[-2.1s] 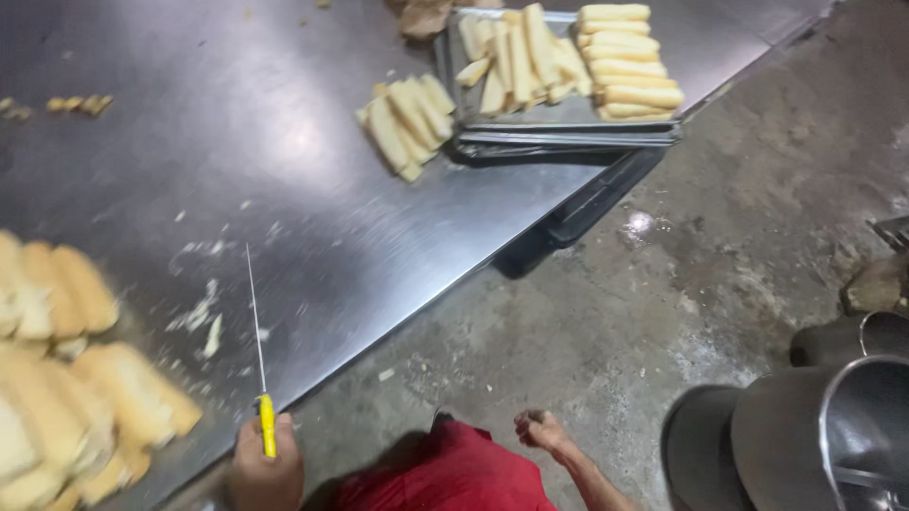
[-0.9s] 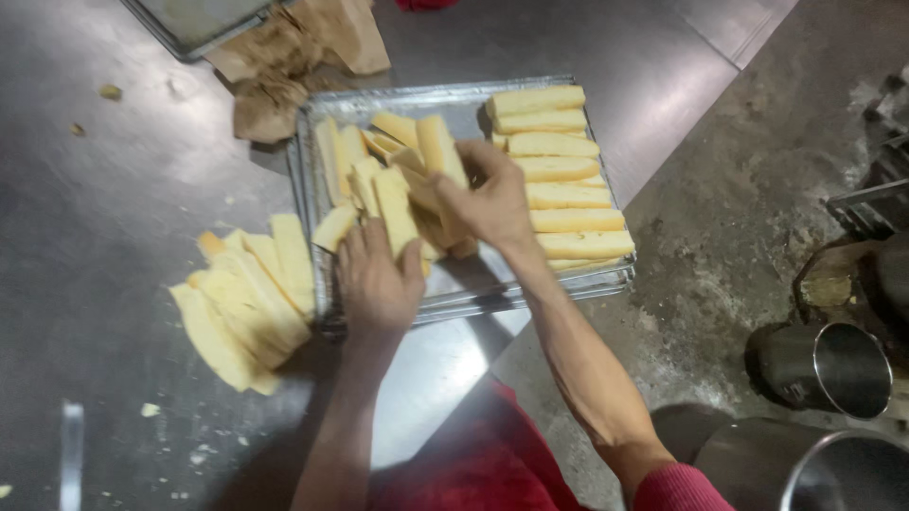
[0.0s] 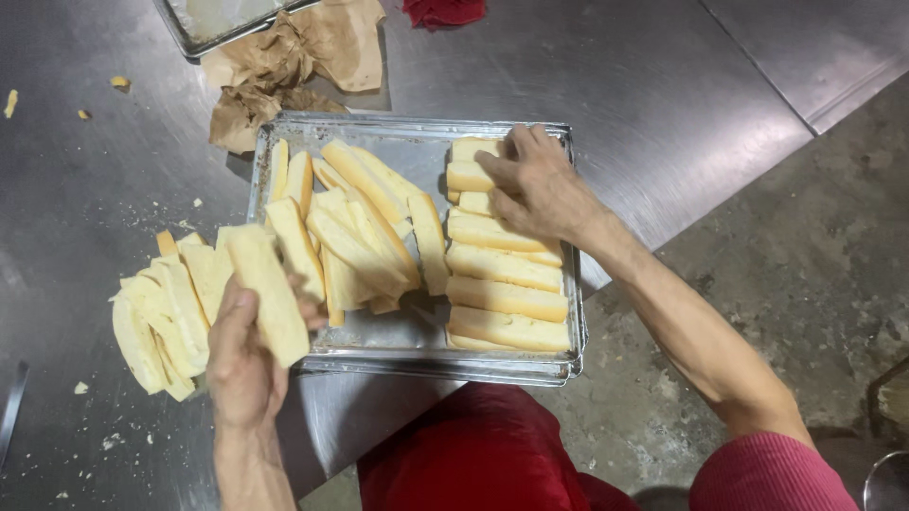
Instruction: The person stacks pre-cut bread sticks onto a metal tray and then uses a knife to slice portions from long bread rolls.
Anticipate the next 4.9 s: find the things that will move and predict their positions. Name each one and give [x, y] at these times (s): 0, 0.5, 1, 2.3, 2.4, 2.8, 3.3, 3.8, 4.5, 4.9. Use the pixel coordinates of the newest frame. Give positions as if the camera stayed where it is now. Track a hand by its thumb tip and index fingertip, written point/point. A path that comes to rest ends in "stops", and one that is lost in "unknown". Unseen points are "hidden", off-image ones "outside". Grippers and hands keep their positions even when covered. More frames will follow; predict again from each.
bread stick: [267, 295] [517, 176] [483, 190] stops
bread stick: [295, 248] [295, 248] [277, 238] [241, 256] [255, 248] [401, 284] [469, 277] [469, 284] [469, 284] hidden
bread stick: hidden hidden hidden [329, 268] [329, 268] [323, 269] [317, 269] [312, 270] [164, 259] [370, 305]
bread stick: [365, 182] [365, 182] [365, 182] [365, 182] [365, 182] [365, 182] [365, 182] [365, 182] [374, 169] [467, 281]
left hand: [248, 287]/[277, 245] [516, 229]/[529, 186] [275, 222]/[258, 198] [249, 284]/[240, 243] [265, 286]/[253, 242] [399, 322]/[391, 259] [425, 301]/[437, 258] [333, 305]/[330, 276] [156, 273]/[134, 237] [352, 336]/[353, 292]
right hand: [503, 196]/[486, 165] [583, 130]/[587, 91] [462, 239]/[458, 177] [449, 257]/[436, 213] [449, 266]/[430, 227] [490, 252]/[479, 227] [503, 288]/[506, 277] [368, 222]/[374, 187] [375, 202]/[370, 161] [479, 331]/[460, 283]

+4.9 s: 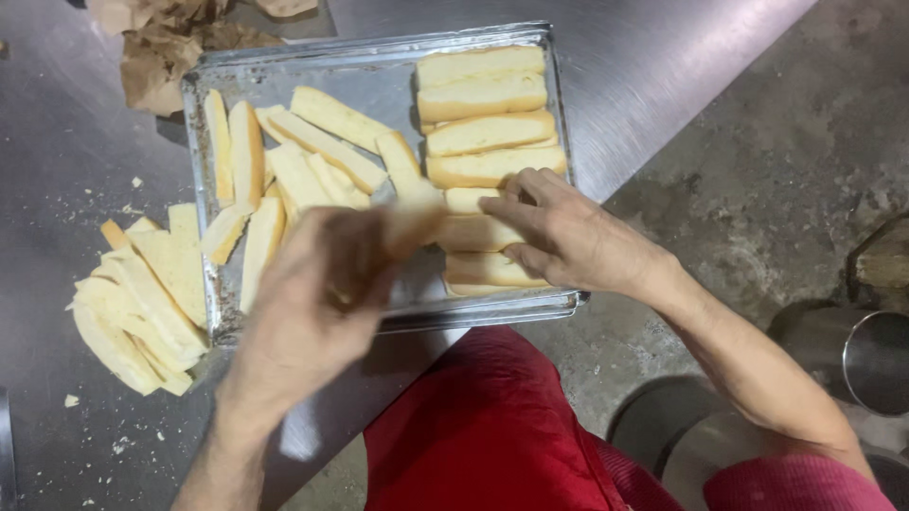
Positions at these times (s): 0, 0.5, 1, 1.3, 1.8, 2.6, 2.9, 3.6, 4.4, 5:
bread stick: [391, 241] [510, 220] [504, 232] stops
bread stick: [219, 145] [219, 145] [219, 145] [219, 145] [209, 123] [215, 134] [323, 123] [487, 111] [487, 111] hidden
bread stick: [341, 119] [341, 119] [341, 119] [341, 119] [352, 105] outside [492, 76] [480, 80] stops
bread stick: [246, 153] [246, 153] [246, 153] [246, 153] [246, 153] [246, 153] [246, 153] [246, 153] [234, 130] [224, 132]
bread stick: [327, 149] [327, 149] [327, 149] [327, 149] [327, 149] [327, 149] [327, 149] [327, 149] [331, 112] [463, 123]
left hand: [385, 276]/[378, 227] [515, 266]/[535, 240] [411, 258]/[370, 209] [237, 192]/[198, 171] [200, 140]/[205, 127] [225, 158]/[221, 127] [343, 142]/[327, 100] [454, 133]/[438, 75] [224, 140]/[215, 123] [160, 120]/[200, 75]
right hand: [513, 255]/[485, 205] [580, 191]/[564, 137] [491, 239]/[479, 172] [368, 149]/[361, 104] [346, 99]/[368, 87] [497, 22]/outside [490, 99]/[479, 69] [484, 72]/[472, 6] [338, 130]/[323, 99] [463, 163]/[446, 97]

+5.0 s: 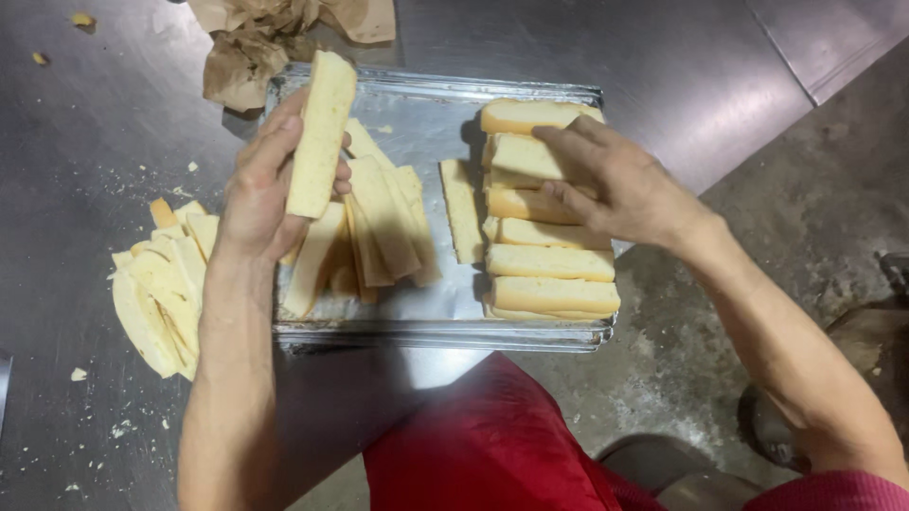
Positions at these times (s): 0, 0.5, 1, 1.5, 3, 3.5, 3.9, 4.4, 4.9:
bread stick: [321, 135] [563, 208] [563, 195] stops
bread stick: [384, 216] [384, 216] [382, 222] [381, 228] [560, 244] [566, 255] [566, 255] [566, 255] hidden
bread stick: [314, 261] [314, 261] [314, 261] [314, 271] [425, 255] [594, 289] [580, 291] [564, 293] [564, 293]
bread stick: [308, 213] [308, 213] [308, 213] [308, 213] [308, 213] [308, 213] [308, 213] [297, 212] [235, 186]
bread stick: hidden hidden hidden hidden hidden [425, 235] [425, 235] [400, 236] [411, 166]
left hand: [289, 116]/[322, 81] [576, 238]/[575, 240] [489, 217]/[487, 183] [332, 293]/[295, 273] [466, 298]/[446, 240] [617, 316]/[634, 284] [548, 313]/[556, 294] [286, 237]/[277, 196] [237, 226]/[243, 186]
right hand: [547, 191]/[539, 132] [625, 168]/[621, 147] [556, 252]/[550, 185] [379, 261]/[404, 217] [588, 274]/[594, 256] [681, 222]/[674, 206] [575, 286]/[553, 231] [382, 265]/[401, 196] [432, 199]/[415, 156]

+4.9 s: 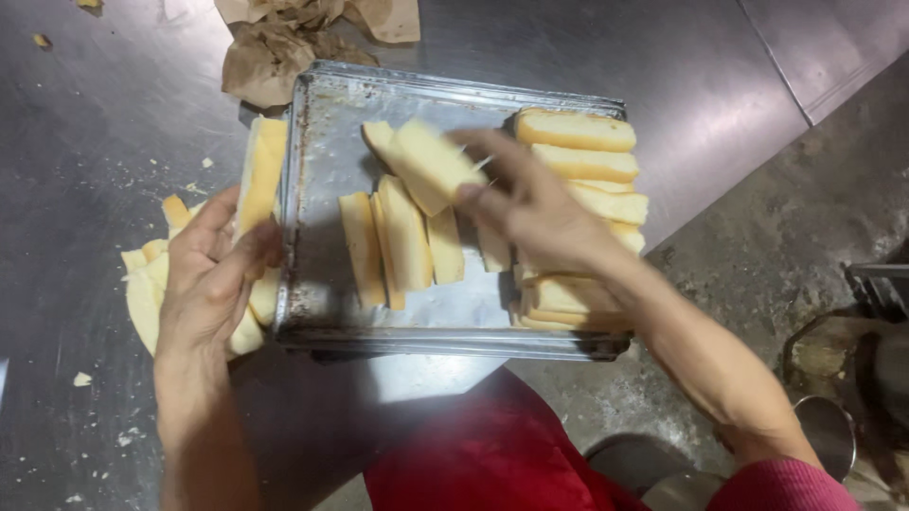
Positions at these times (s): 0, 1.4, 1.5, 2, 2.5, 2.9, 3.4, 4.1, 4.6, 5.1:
bread stick: [260, 185] [591, 170] stops
bread stick: [440, 168] [575, 124] [585, 130] stops
bread stick: [362, 250] [362, 250] [360, 249] [350, 248] [318, 248] [572, 210] [585, 208] [601, 206] stops
bread stick: [384, 145] [384, 145] [384, 148] [385, 166] [466, 63] [714, 94] [665, 218] [620, 258] hidden hidden
bread stick: [386, 253] [386, 253] [386, 253] [386, 253] [386, 253] [386, 253] [388, 255] [391, 258] [364, 242] [614, 250]
bread stick: [405, 234] [405, 234] [405, 234] [405, 234] [405, 234] [405, 234] [408, 240] [413, 249] [483, 159] [804, 194]
left hand: [270, 226]/[274, 185] [565, 170]/[573, 130] [477, 165]/[465, 132] [361, 262]/[335, 247] [312, 284]/[293, 241] [527, 235]/[568, 199] [590, 208]/[601, 172] [425, 278]/[373, 247] [364, 276]/[348, 229] [587, 288]/[596, 238]
right hand: [469, 201]/[449, 158] [577, 136]/[579, 70] [543, 170]/[541, 102] [387, 184]/[408, 167] [469, 87]/[460, 63] [758, 73]/[705, 47] [680, 249]/[681, 193] [437, 263]/[455, 227] [477, 166]/[480, 146] [862, 169]/[785, 133]

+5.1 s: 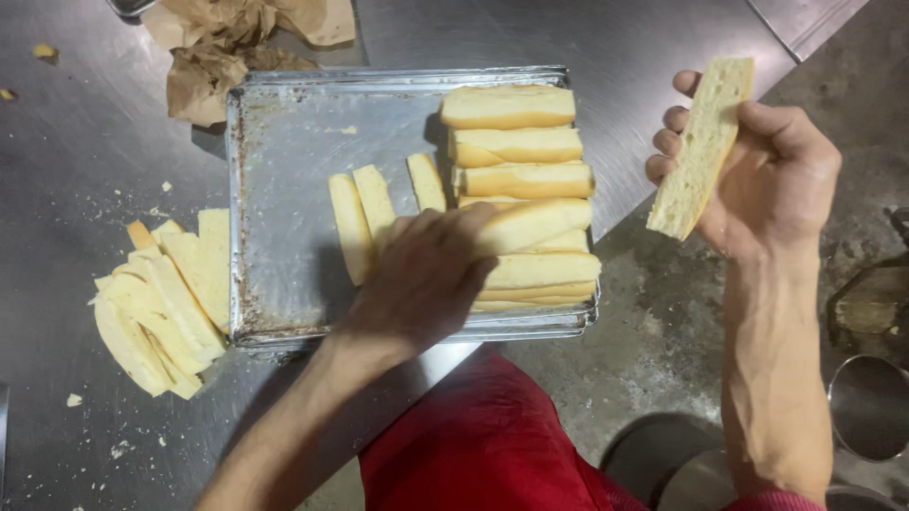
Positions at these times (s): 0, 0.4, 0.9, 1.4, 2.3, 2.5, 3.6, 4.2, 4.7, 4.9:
bread stick: [525, 226] [555, 212] [524, 231] stops
bread stick: [700, 146] [769, 177] [525, 269] [536, 276] stops
bread stick: hidden hidden hidden hidden [137, 307] [160, 299] [489, 112] [499, 120] [517, 119] [513, 113]
bread stick: hidden hidden hidden hidden [146, 322] [137, 321] [216, 235] [397, 154] [452, 143] [515, 150]
left hand: [491, 266]/[495, 215] [548, 263]/[566, 218] [446, 266]/[441, 229] [499, 293]/[500, 253] [125, 333]/[107, 337] [149, 335]/[125, 325] [233, 260]/[215, 223] [416, 186]/[396, 133] [451, 181]/[443, 120] [501, 178]/[513, 110]
right hand: [750, 112]/[677, 85] [802, 170]/[755, 99] [537, 307]/[511, 259] [553, 231]/[555, 161] [136, 324]/[144, 235] [153, 323]/[152, 254] [492, 151]/[470, 86] [508, 141]/[495, 101] [527, 121]/[510, 86] [580, 51]/[562, 23]

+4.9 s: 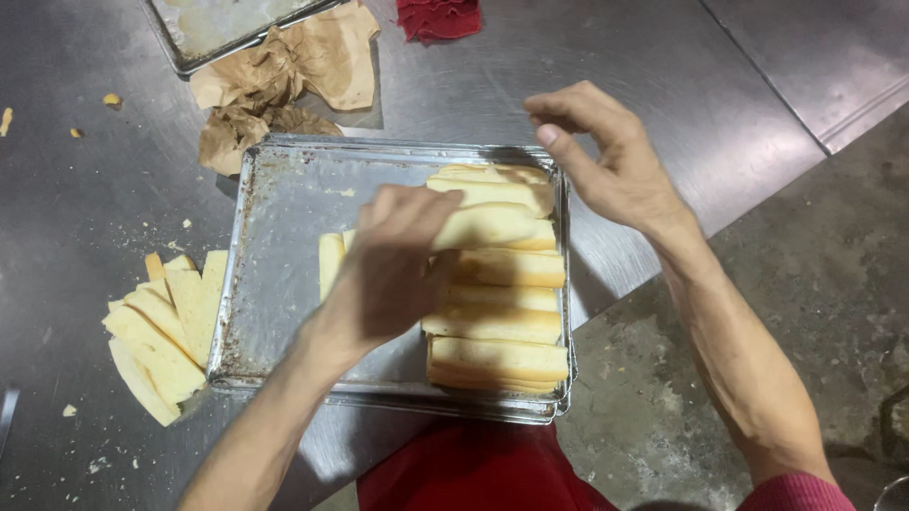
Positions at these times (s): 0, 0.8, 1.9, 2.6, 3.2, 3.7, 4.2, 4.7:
bread stick: [476, 226] hidden [508, 215] stops
bread stick: [155, 352] hidden [75, 365] [33, 371] [271, 313] [280, 314] [494, 324] [543, 300]
bread stick: hidden hidden [129, 339] [192, 363] [692, 264] [515, 258] [713, 228] [593, 293]
bread stick: hidden hidden [157, 355] [248, 371] [701, 323] [484, 256] [528, 263] [528, 263]
left hand: [450, 255]/[460, 196] [116, 323]/[95, 313] [93, 377]/[108, 362] [61, 376]/[51, 376] [302, 338]/[255, 307] [292, 346]/[262, 332] [464, 351]/[467, 326] [467, 305]/[470, 264]
right hand: [532, 144]/[519, 117] [364, 247]/[355, 190] [131, 350]/[139, 323] [204, 378]/[214, 353] [701, 287]/[699, 219] [515, 283]/[503, 245] [763, 180]/[688, 166] [616, 334]/[601, 262]

